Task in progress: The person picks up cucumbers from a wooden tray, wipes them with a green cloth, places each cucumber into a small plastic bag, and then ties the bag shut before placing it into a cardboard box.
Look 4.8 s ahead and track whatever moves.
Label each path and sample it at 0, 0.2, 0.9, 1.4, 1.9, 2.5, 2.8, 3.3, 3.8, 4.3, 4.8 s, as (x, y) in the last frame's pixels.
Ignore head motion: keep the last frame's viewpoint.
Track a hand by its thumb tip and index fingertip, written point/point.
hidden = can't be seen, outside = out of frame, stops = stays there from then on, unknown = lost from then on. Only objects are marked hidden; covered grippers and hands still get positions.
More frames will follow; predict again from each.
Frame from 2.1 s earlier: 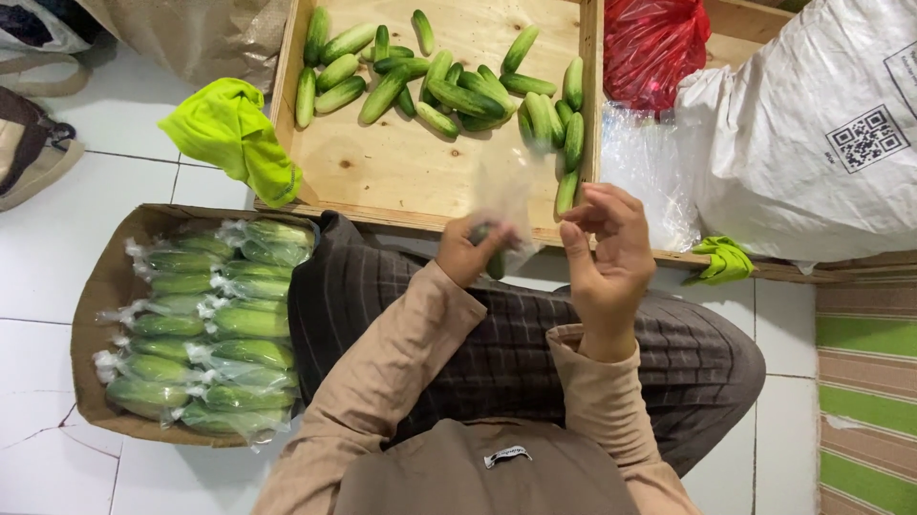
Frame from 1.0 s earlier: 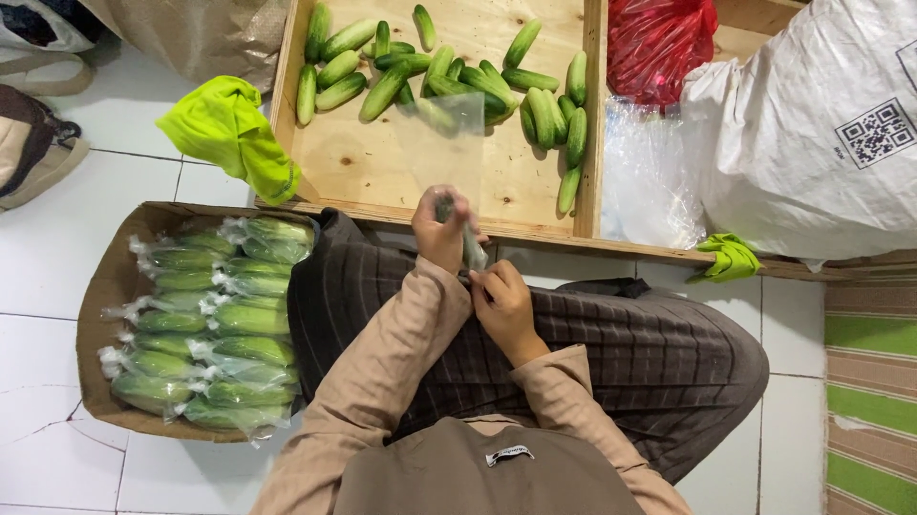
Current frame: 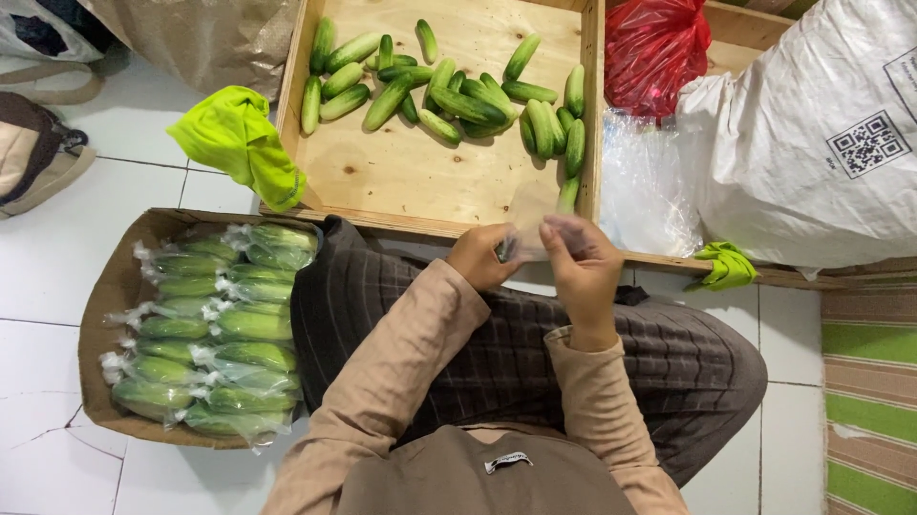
cucumber in clear plastic bag: (509, 249) (506, 246) (510, 254) (508, 257) (521, 258) (569, 262) (602, 318) (600, 295) (546, 252) (559, 279) (569, 287)
left hand: (531, 258)/(516, 250) (526, 250)/(521, 238) (512, 258)/(523, 245) (521, 245)/(525, 239) (506, 252)/(514, 240) (573, 270)/(564, 259) (634, 272)/(621, 268) (588, 249)/(573, 239) (572, 244)/(552, 246) (565, 267)/(558, 261) (571, 282)/(563, 277)
right hand: (539, 228)/(544, 219) (561, 226)/(564, 220) (554, 251)/(543, 253) (513, 243)/(522, 258) (546, 273)/(541, 258) (589, 251)/(580, 235) (595, 264)/(586, 260) (545, 273)/(555, 273) (544, 274)/(549, 265) (567, 282)/(567, 280) (590, 282)/(587, 287)

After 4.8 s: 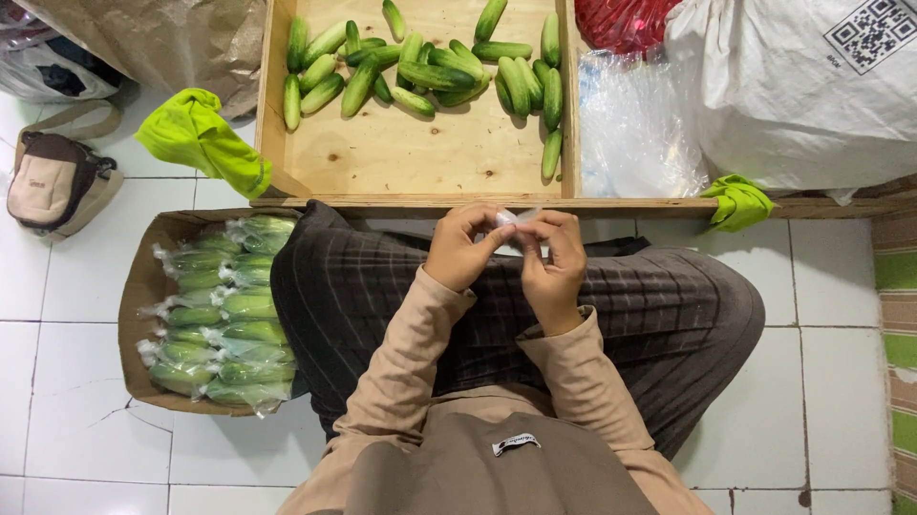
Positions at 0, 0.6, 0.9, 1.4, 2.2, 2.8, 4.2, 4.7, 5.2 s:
cucumber in clear plastic bag: (507, 232) (505, 246) (504, 250) (495, 264) (499, 299) (499, 309) (430, 270) (291, 294) (232, 262)
left hand: (516, 228)/(508, 225) (516, 242)/(509, 237) (512, 244)/(511, 234) (499, 225)/(501, 219) (522, 253)/(526, 238) (530, 264)/(539, 248) (419, 211)/(422, 200) (247, 269)/(251, 268) (215, 273)/(210, 266)
right hand: (521, 222)/(517, 227) (524, 232)/(521, 211) (518, 232)/(508, 218) (499, 239)/(501, 237) (542, 228)/(532, 237) (566, 230)/(559, 235) (427, 254)/(438, 210) (292, 331)/(288, 289) (239, 262)/(234, 261)

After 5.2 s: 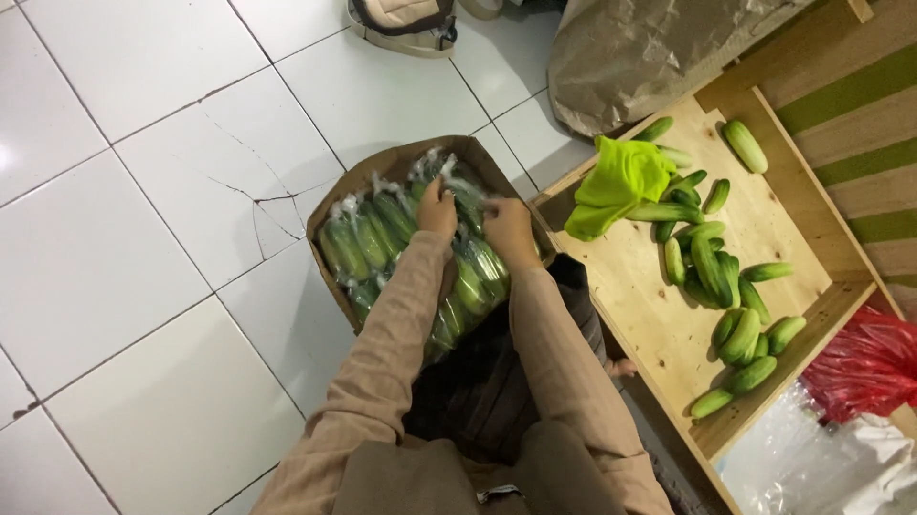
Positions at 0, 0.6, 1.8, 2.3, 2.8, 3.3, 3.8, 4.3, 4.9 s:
cucumber in clear plastic bag: (466, 200) (457, 172) (476, 183) stops
lime green cloth: (619, 182) (619, 182) (642, 210) (685, 468) (693, 495) (698, 501) (725, 506) (695, 439) (695, 430)
light green cucumber: (711, 402) (711, 402) (711, 402) (711, 402) (711, 402) (728, 413) (773, 436) (723, 437) (667, 438)
left hand: (445, 190)/(439, 175) (455, 195)/(453, 180) (523, 221)/(533, 217) (704, 375)/(706, 372) (685, 423)/(697, 413) (717, 421)/(715, 415) (794, 438)/(771, 411) (675, 421)/(698, 419) (682, 420)/(655, 429)
right hand: (484, 217)/(477, 208) (478, 184)/(481, 177) (675, 241)/(678, 231) (737, 501)/(731, 496) outside outside outside (696, 485)/(716, 462) (731, 446)/(722, 424)

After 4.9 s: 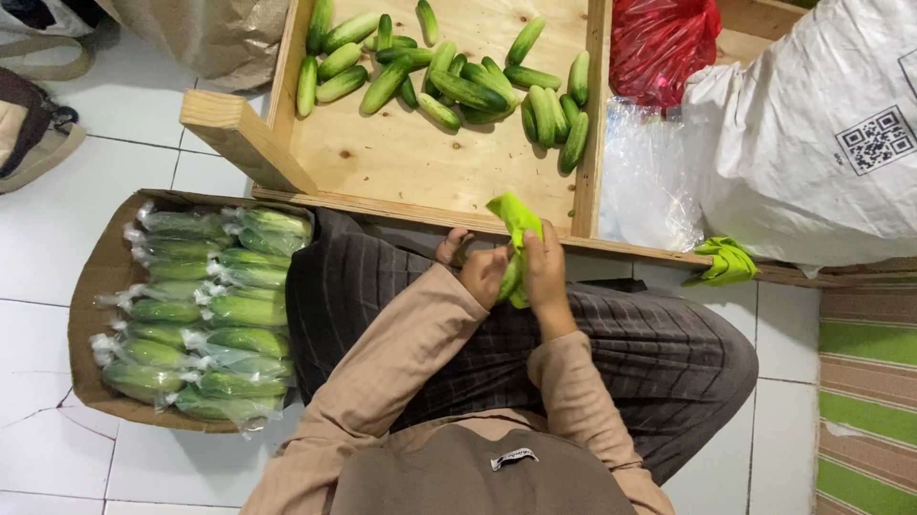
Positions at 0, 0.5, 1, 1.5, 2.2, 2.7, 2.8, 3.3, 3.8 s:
lime green cloth: (516, 240) (486, 238) (510, 229) (521, 228) (526, 246) (507, 243) (480, 240) (498, 244) (480, 234)
light green cucumber: (507, 265) (508, 262) (510, 258) (511, 254) (500, 281) (490, 235) hidden hidden hidden
left hand: (497, 243)/(498, 265) (485, 231)/(486, 234) (515, 256)/(502, 257) (517, 256)/(525, 237) (519, 248)/(518, 248) (480, 213)/(490, 208) (479, 215)/(489, 199) (502, 238)/(502, 241) (488, 239)/(476, 223)
right hand: (528, 232)/(521, 219) (503, 263)/(512, 224) (503, 234)/(527, 213) (543, 222)/(530, 226) (537, 220)/(528, 240) (504, 253)/(506, 233) (484, 266)/(497, 225) (509, 215)/(515, 215) (483, 241)/(506, 206)

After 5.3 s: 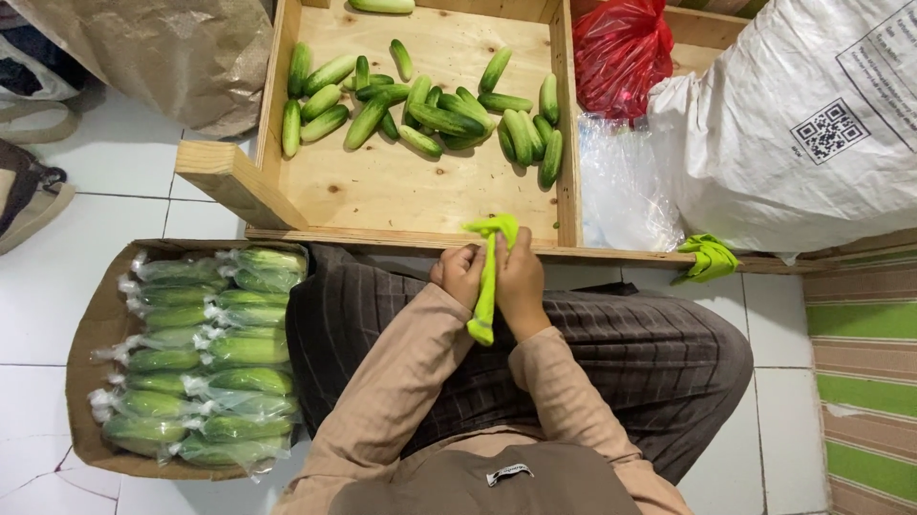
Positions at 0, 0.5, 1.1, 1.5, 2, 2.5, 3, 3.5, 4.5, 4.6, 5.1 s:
lime green cloth: (489, 262) (466, 270) (508, 250) (475, 277) (504, 252) (474, 262) (498, 236) (391, 206) (222, 159) stops
light green cucumber: hidden hidden hidden (489, 245) hidden hidden hidden (337, 273) (333, 267) (342, 257) (572, 289)
left hand: (493, 249)/(493, 258) (460, 247)/(465, 233) (499, 245)/(503, 247) (474, 239)/(480, 241) (498, 251)/(498, 255) (487, 246)/(482, 251) (495, 244)/(490, 239) (304, 264)/(332, 250) (307, 265)/(310, 249) (333, 250)/(348, 231) (549, 240)/(560, 241)
right hand: (497, 237)/(505, 237) (482, 270)/(487, 235) (524, 225)/(515, 219) (481, 275)/(499, 229) (518, 216)/(510, 217) (485, 248)/(491, 219) (516, 211)/(506, 203) (410, 195)/(404, 171) (262, 206)/(267, 176) (342, 249)/(341, 219) (555, 291)/(557, 277)

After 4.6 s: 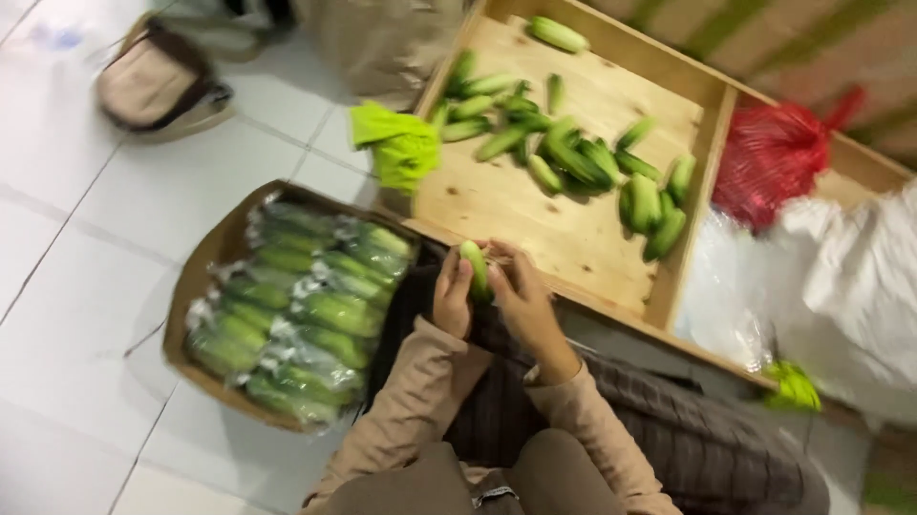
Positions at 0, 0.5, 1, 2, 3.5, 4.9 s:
light green cucumber: (474, 270) (670, 380) (715, 400) (709, 396) (709, 394) (725, 366)
empty clear plastic bag: hidden hidden hidden (739, 293) (742, 294) (675, 352)
left hand: (465, 260)/(480, 246) (654, 320)/(662, 324) (698, 325)/(684, 300) (717, 355)/(679, 331) (733, 284)/(732, 285) (652, 389)/(623, 370)
right hand: (489, 267)/(491, 238) (655, 376)/(657, 361) (705, 395)/(703, 382) (699, 390)/(699, 379) (697, 388)/(698, 377) (693, 344)/(711, 351)

